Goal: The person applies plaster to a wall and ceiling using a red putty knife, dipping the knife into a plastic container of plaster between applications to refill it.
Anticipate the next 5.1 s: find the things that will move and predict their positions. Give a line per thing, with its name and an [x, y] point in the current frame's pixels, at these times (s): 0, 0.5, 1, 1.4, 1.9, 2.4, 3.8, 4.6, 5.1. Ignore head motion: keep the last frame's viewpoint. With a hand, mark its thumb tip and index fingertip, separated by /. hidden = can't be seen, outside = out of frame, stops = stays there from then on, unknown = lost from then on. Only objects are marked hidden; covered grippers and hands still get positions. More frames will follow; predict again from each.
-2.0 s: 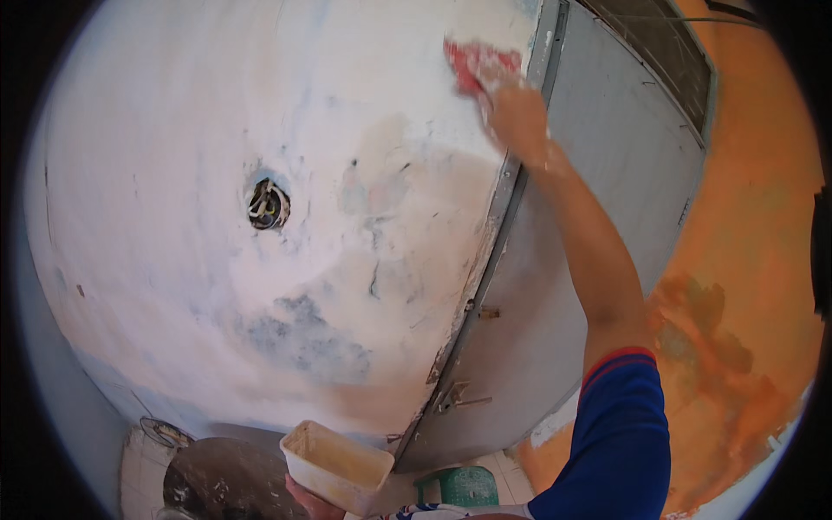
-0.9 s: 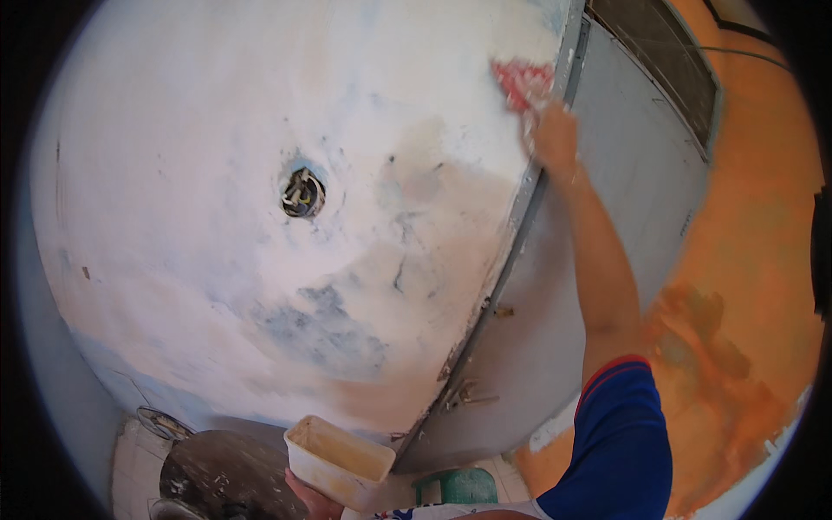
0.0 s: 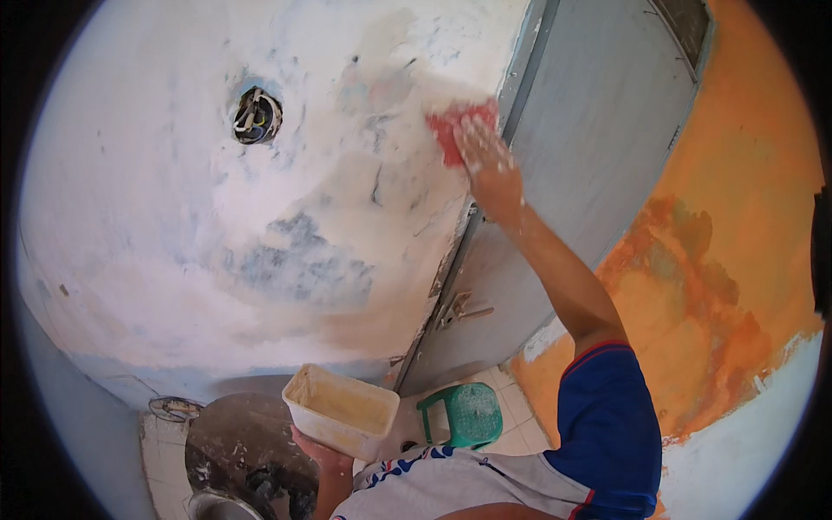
red putty knife: [462, 130] [483, 66] [537, 38] [574, 23] [449, 175] [431, 169] [445, 183] [449, 155] [432, 187]
plastic plaster container: [341, 411] [351, 411] [342, 414] [339, 408] [334, 396] [319, 384] [329, 384] stops
left hand: [290, 426]/[310, 399] [298, 425]/[316, 400] [290, 431]/[308, 405] [288, 424]/[308, 399] [285, 419]/[299, 390] [278, 410]/[288, 379] [282, 407]/[294, 377] [289, 417]/[300, 387] [288, 411]/[299, 382]
right hand: [474, 154]/[461, 124] [500, 58]/[498, 60] [559, 40]/[543, 38] [597, 25]/[584, 21] [469, 179]/[453, 164] [447, 162]/[425, 148] [473, 174]/[450, 161] [476, 164]/[452, 154] [479, 189]/[455, 172]

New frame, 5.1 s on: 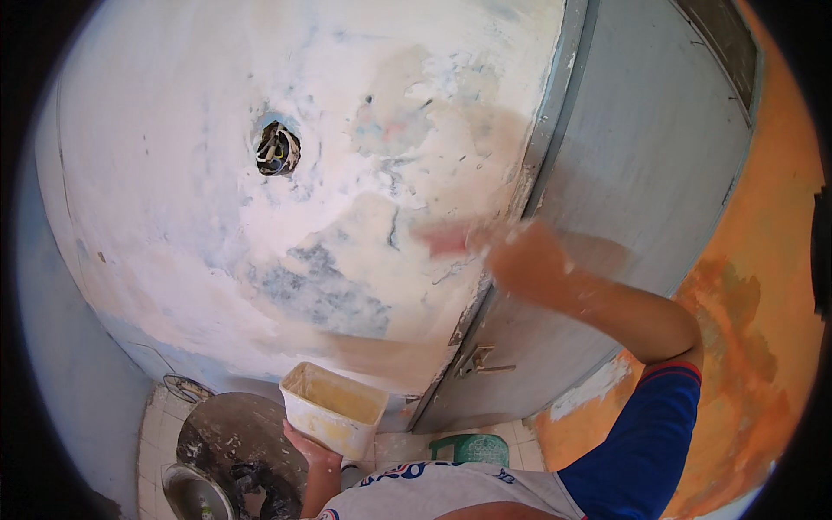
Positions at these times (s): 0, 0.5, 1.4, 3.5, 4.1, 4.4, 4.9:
red putty knife: [450, 238] [487, 144] [478, 137] hidden [425, 378] [348, 486] outside
plastic plaster container: [333, 409] [334, 418] [336, 420] [350, 424] [327, 436] [300, 488] outside
left hand: [284, 421]/[303, 398] [285, 430]/[307, 408] [288, 431]/[308, 410] [299, 438]/[319, 415] [269, 440]/[287, 412] [236, 484]/[252, 459] outside/[248, 511]
right hand: [499, 245]/[477, 224] [529, 190]/[506, 162] [497, 171]/[490, 144] outside [451, 394]/[444, 376] [369, 510]/[367, 481] outside

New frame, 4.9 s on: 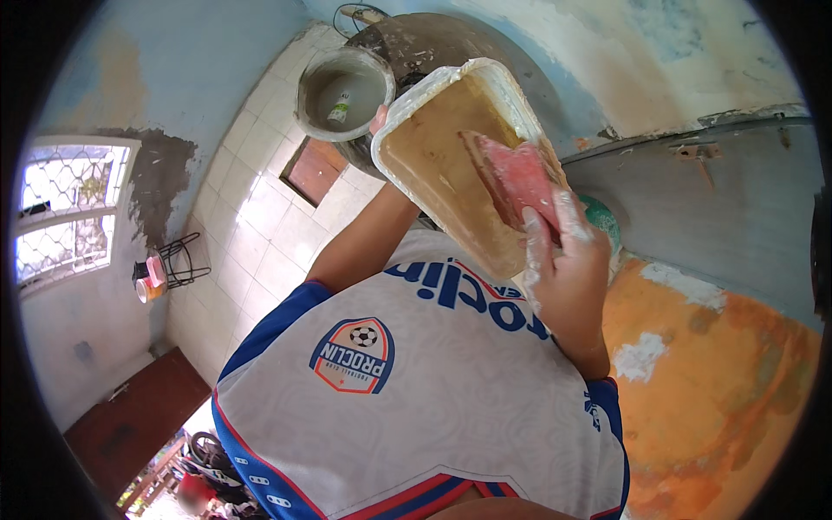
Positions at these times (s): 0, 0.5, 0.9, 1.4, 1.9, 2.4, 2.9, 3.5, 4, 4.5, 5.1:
red putty knife: [516, 182] [403, 244] [239, 233] [149, 227] [135, 153] [140, 107] [155, 74] [156, 18] outside outside outside
plastic plaster container: [465, 169] [405, 214] [279, 215] [175, 216] [172, 148] [178, 93] [188, 72] [180, 41] outside outside outside
left hand: [382, 113]/[433, 95] [299, 183]/[345, 147] [210, 218]/[229, 184] [143, 235]/[148, 201] [139, 164]/[145, 138] [139, 115]/[154, 90] [150, 89]/[164, 61] [156, 44]/[178, 25] [189, 4]/outside outside outside
right hand: [534, 214]/[534, 184] [434, 269]/[435, 241] [258, 252]/[255, 226] [155, 229]/[152, 214] [141, 152]/[140, 139] [146, 104]/[145, 97] [157, 74]/[162, 63] [155, 16]/[165, 6] outside outside outside

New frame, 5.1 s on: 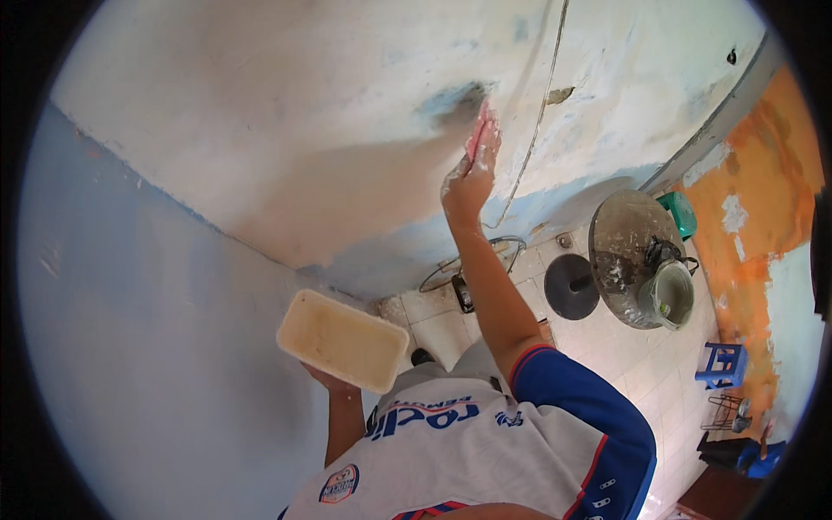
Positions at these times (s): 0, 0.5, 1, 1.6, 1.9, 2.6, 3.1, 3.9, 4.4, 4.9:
red putty knife: [481, 133] [456, 126] [421, 154] [473, 120] [485, 128] [420, 176] [461, 195] [527, 264] [593, 287] [564, 236]
plastic plaster container: [342, 341] [332, 350] [336, 350] [334, 345] [331, 345] [333, 323] [356, 299] [477, 233] [499, 248] [493, 267]
left hand: [300, 351]/[315, 320] [294, 355]/[310, 326] [291, 352]/[310, 324] [295, 351]/[313, 323] [292, 352]/[309, 325] [293, 327]/[312, 299] [305, 299]/[327, 272] [392, 242]/[425, 211] [426, 261]/[453, 230] [429, 265]/[460, 232]
right hand: [469, 149]/[487, 121] [448, 147]/[469, 121] [418, 174]/[426, 144] [460, 140]/[486, 117] [475, 147]/[502, 121] [428, 195]/[430, 165] [463, 211]/[475, 188] [544, 281]/[534, 261] [595, 292]/[590, 282] [584, 237]/[579, 213]

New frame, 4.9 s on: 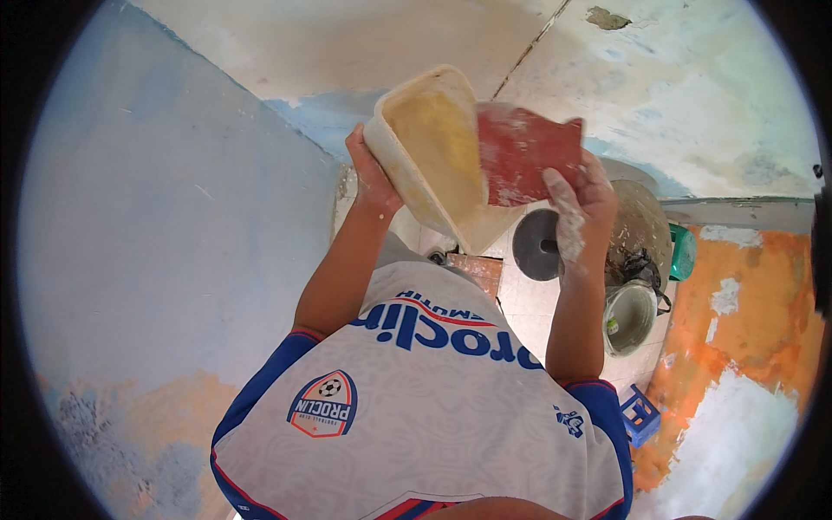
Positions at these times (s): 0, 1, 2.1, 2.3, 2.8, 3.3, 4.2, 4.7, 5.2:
red putty knife: [525, 156] [399, 55] [331, 118] [332, 118] [301, 139] [293, 155] [300, 156] [374, 82] [481, 27]
plastic plaster container: [432, 156] [347, 136] [310, 127] [311, 121] [289, 122] [262, 120] [281, 131] [317, 135] [263, 146]
left hand: [357, 123]/[411, 102] [282, 74]/[334, 75] [255, 81]/[296, 76] [246, 82]/[289, 71] [215, 104]/[254, 75] [188, 123]/[223, 84] [224, 131]/[257, 102] [257, 118]/[293, 96] [214, 136]/[244, 110]
right hand: [550, 170]/[559, 142] [429, 56]/[407, 16] [362, 130]/[328, 86] [363, 130]/[334, 85] [314, 135]/[307, 108] [295, 138]/[302, 120] [321, 124]/[317, 112] [399, 90]/[409, 69] [458, 41]/[477, 31]

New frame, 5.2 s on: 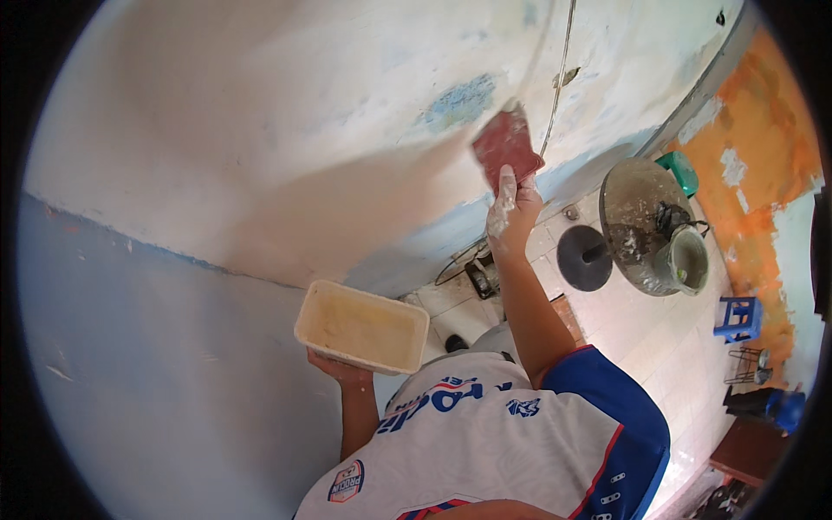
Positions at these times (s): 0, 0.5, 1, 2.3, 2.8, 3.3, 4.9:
red putty knife: [506, 146] [480, 148] [493, 105] [473, 118] [419, 164] [410, 194] [429, 239]
plastic plaster container: [361, 328] [353, 334] [362, 330] [381, 331] [379, 335] [378, 341] [369, 267]
left hand: [308, 339]/[322, 304] [306, 348]/[320, 314] [317, 340]/[332, 311] [330, 334]/[351, 303] [326, 341]/[346, 308] [322, 348]/[341, 313] [297, 297]/[315, 258]
right hand: [499, 167]/[502, 150] [468, 167]/[488, 138] [477, 145]/[492, 116] [462, 156]/[467, 129] [428, 193]/[416, 169] [429, 213]/[419, 187] [453, 261]/[448, 231]

